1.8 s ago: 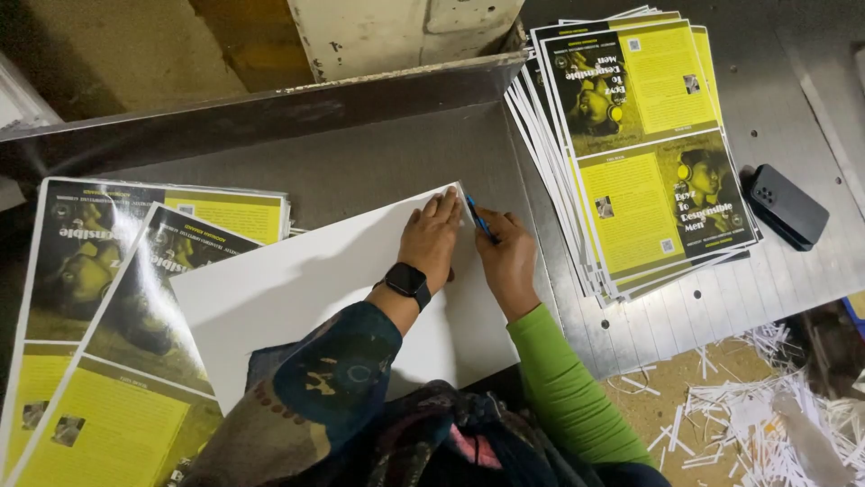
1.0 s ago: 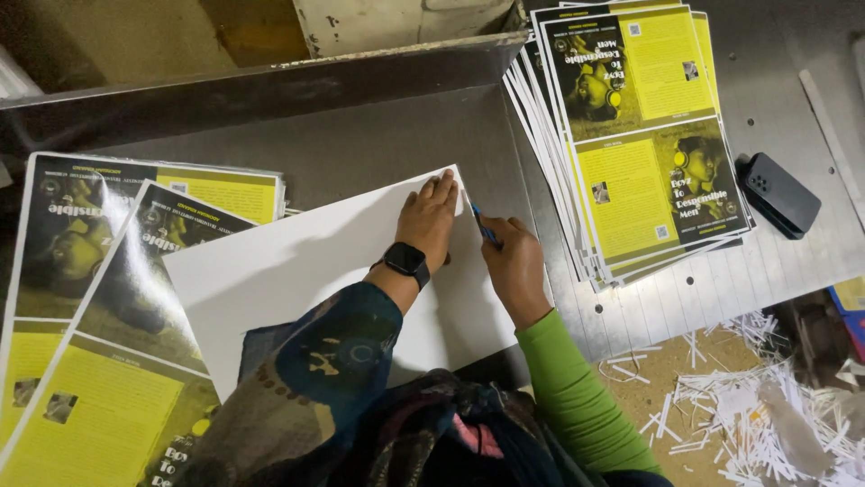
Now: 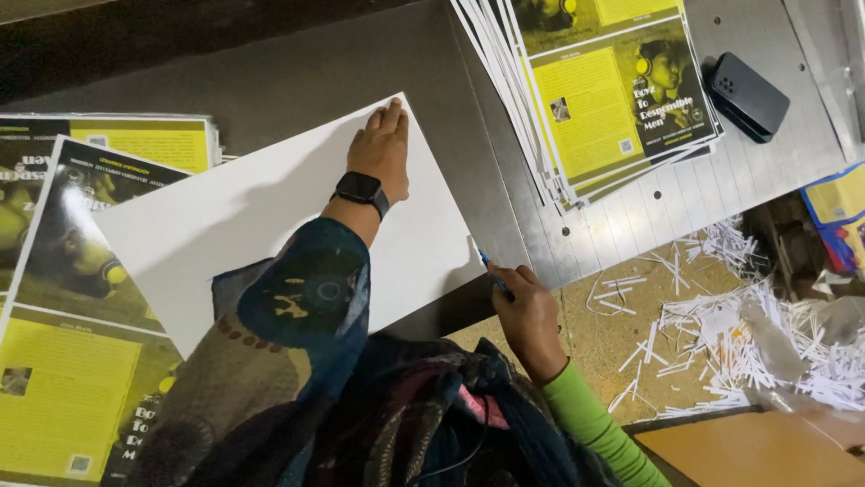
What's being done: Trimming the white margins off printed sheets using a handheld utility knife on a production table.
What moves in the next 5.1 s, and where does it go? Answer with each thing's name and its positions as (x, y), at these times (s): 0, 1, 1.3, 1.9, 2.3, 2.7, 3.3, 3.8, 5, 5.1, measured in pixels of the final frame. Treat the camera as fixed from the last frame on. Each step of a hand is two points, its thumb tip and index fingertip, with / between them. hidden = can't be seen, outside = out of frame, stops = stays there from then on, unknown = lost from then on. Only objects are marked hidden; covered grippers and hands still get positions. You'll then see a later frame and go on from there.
blue utility knife: (492, 269) (554, 314) (563, 326) (712, 427) (700, 383) (695, 342) (749, 365) (688, 268) (671, 173) (658, 182)
yellow and black printed sheet with white back: (291, 237) (293, 257) (297, 274) (350, 335) (310, 394) (329, 375) (341, 336) (473, 210) (591, 40) (591, 40)
yellow and black printed sheet with white back: (95, 322) (95, 322) (95, 322) (95, 322) (95, 322) (95, 322) (95, 322) (95, 322) (132, 311) (116, 318)
left hand: (397, 191)/(402, 117) (447, 333)/(445, 259) (427, 342)/(436, 326) outside/(514, 457) outside (403, 376)/outside (573, 360)/(550, 325) (426, 325)/(429, 278) (260, 316)/(214, 278) (247, 318)/(223, 293)
right hand: (497, 287)/(488, 267) (549, 333)/(551, 323) (536, 344)/(535, 320) (638, 445)/(642, 435) (643, 391)/(647, 393) (677, 353)/(670, 336) (683, 379)/(732, 335) (650, 273)/(652, 264) (632, 178)/(638, 179) (622, 184)/(625, 188)

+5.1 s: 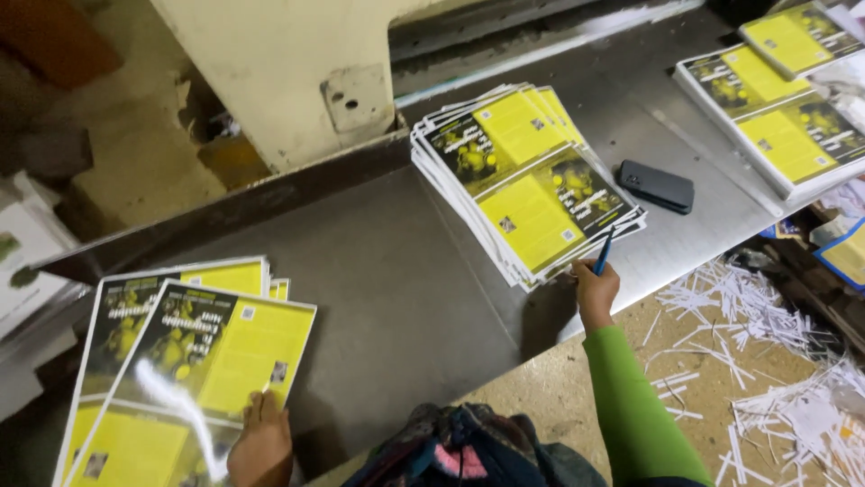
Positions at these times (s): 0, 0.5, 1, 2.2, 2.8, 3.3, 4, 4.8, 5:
blue utility knife: (603, 256) (450, 344) (491, 336) (444, 290) (423, 253) (410, 241) (414, 248) (437, 288) (444, 298)
yellow and black printed sheet with white back: (189, 413) (288, 401) (326, 382) (336, 339) (323, 331) (314, 324) stops
left hand: (285, 414)/(268, 392) (354, 444)/(362, 417) (232, 465)/(184, 438) (210, 432)/(253, 395) (399, 294)/(396, 236) (394, 276)/(398, 232) (389, 273)/(397, 233) (398, 297)/(395, 234) (398, 298)/(395, 234)
right hand: (576, 262)/(579, 265) (435, 328)/(426, 348) (463, 362)/(466, 361) (430, 317)/(436, 295) (424, 265)/(423, 248) (416, 254)/(409, 237) (419, 259)/(412, 246) (442, 299)/(435, 285) (450, 310)/(442, 296)

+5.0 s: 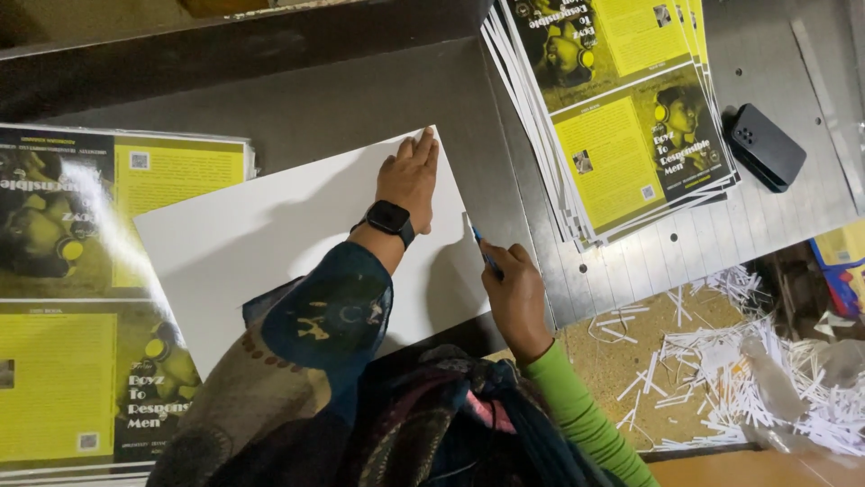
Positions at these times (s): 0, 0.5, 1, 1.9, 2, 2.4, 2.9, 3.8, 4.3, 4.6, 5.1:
blue utility knife: (485, 252) (500, 293) (509, 322) (529, 314) (531, 283) (541, 221) (575, 308) (673, 351) (541, 349) (550, 343) (524, 311)
yellow and black printed sheet with white back: (311, 260) (312, 258) (310, 250) (347, 283) (369, 294) (377, 315) (360, 294) (339, 268) (327, 258) (335, 256) (305, 245)
left hand: (423, 233)/(434, 146) (424, 226)/(433, 146) (425, 228)/(434, 142) (375, 213)/(355, 168) (389, 202)/(378, 182) (405, 214)/(394, 208) (314, 183)/(309, 185) (215, 226)/(205, 238) (210, 247)/(183, 234) (217, 257)/(194, 242) (173, 271)/(130, 265)
right hand: (490, 269)/(483, 248) (501, 311)/(496, 290) (513, 337)/(508, 312) (529, 333)/(530, 323) (520, 299)/(523, 292) (499, 238)/(514, 237) (547, 327)/(550, 318) (659, 361)/(659, 351) (519, 357)/(518, 347) (517, 351)/(521, 335) (487, 329)/(499, 318)

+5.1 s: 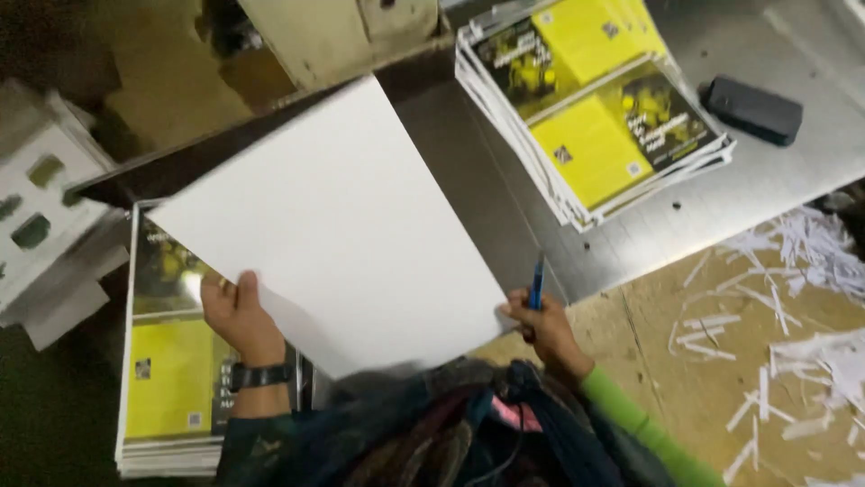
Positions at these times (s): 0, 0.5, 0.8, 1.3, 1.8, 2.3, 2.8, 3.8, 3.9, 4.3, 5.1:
blue utility knife: (535, 287) (491, 256) (488, 198) (515, 258) (577, 251) (581, 280) (497, 281) (473, 265) (485, 270) (523, 263) (383, 278)
yellow and black printed sheet with white back: (338, 243) (284, 251) (338, 269) (351, 262) (418, 222) (450, 211) (436, 213) (440, 217) (443, 216) (450, 217) (427, 212)
left hand: (250, 268)/(224, 265) (228, 330)/(205, 334) (290, 364)/(277, 372) (320, 350)/(303, 352) (321, 326)/(302, 321) (327, 248)/(330, 235) (336, 280)/(332, 240) (331, 271)/(343, 250) (333, 268)/(344, 247) (352, 255)/(330, 227) (347, 239)/(333, 218)
right hand: (503, 307)/(515, 297) (453, 276)/(468, 263) (461, 212)/(463, 209) (495, 284)/(495, 273) (541, 277)/(557, 261) (545, 296)/(561, 286) (508, 294)/(494, 275) (477, 275)/(473, 269) (487, 280)/(483, 262) (526, 278)/(520, 270) (384, 284)/(372, 274)

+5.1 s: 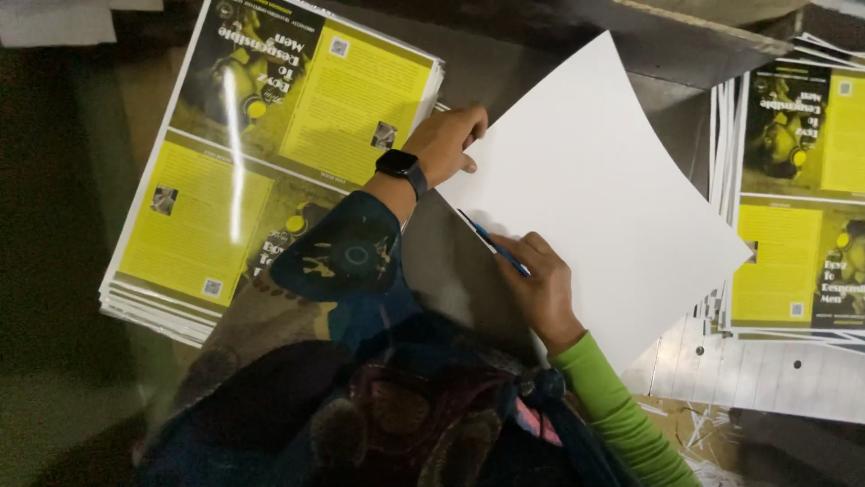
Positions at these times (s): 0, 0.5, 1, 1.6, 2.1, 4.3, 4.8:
blue utility knife: (500, 250) (473, 221) (465, 218) (496, 257) (522, 284) (614, 381) (620, 391)
left hand: (473, 172)/(478, 140) (451, 170)/(476, 154) (464, 156)/(479, 155) (462, 152)/(476, 158) (456, 144)/(475, 154) unknown
right hand: (497, 256)/(492, 238) (479, 228)/(469, 214) (480, 235)/(471, 226) (501, 266)/(495, 258) (530, 298)/(524, 285) (626, 398)/(617, 397) (639, 409)/(629, 406)

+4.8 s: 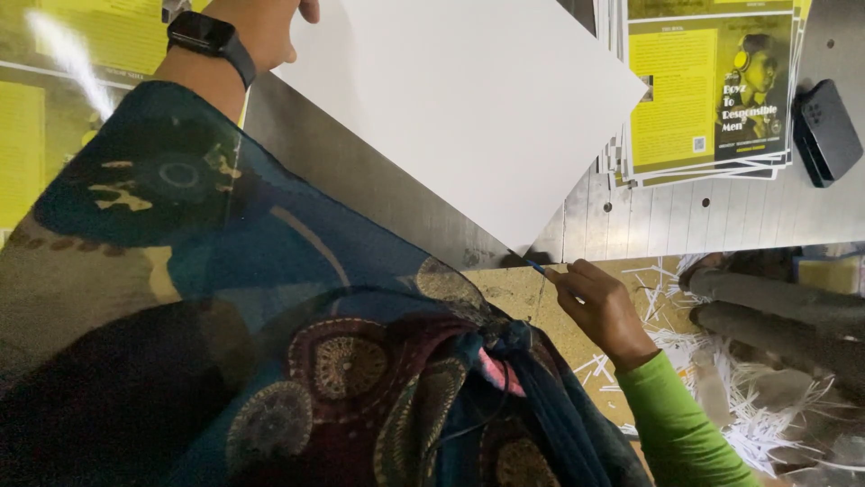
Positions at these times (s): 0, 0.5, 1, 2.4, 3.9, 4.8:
blue utility knife: (538, 269) (560, 284) (593, 310) (859, 382) outside (749, 392)
yellow and black printed sheet with white back: hidden (459, 70) (479, 121) (744, 385) (686, 366) (735, 330)
right hand: (558, 282)/(549, 281) (574, 301)/(567, 291) (543, 308)/(571, 287) (780, 344)/(799, 343) (820, 272)/(795, 268) (731, 382)/(751, 380)

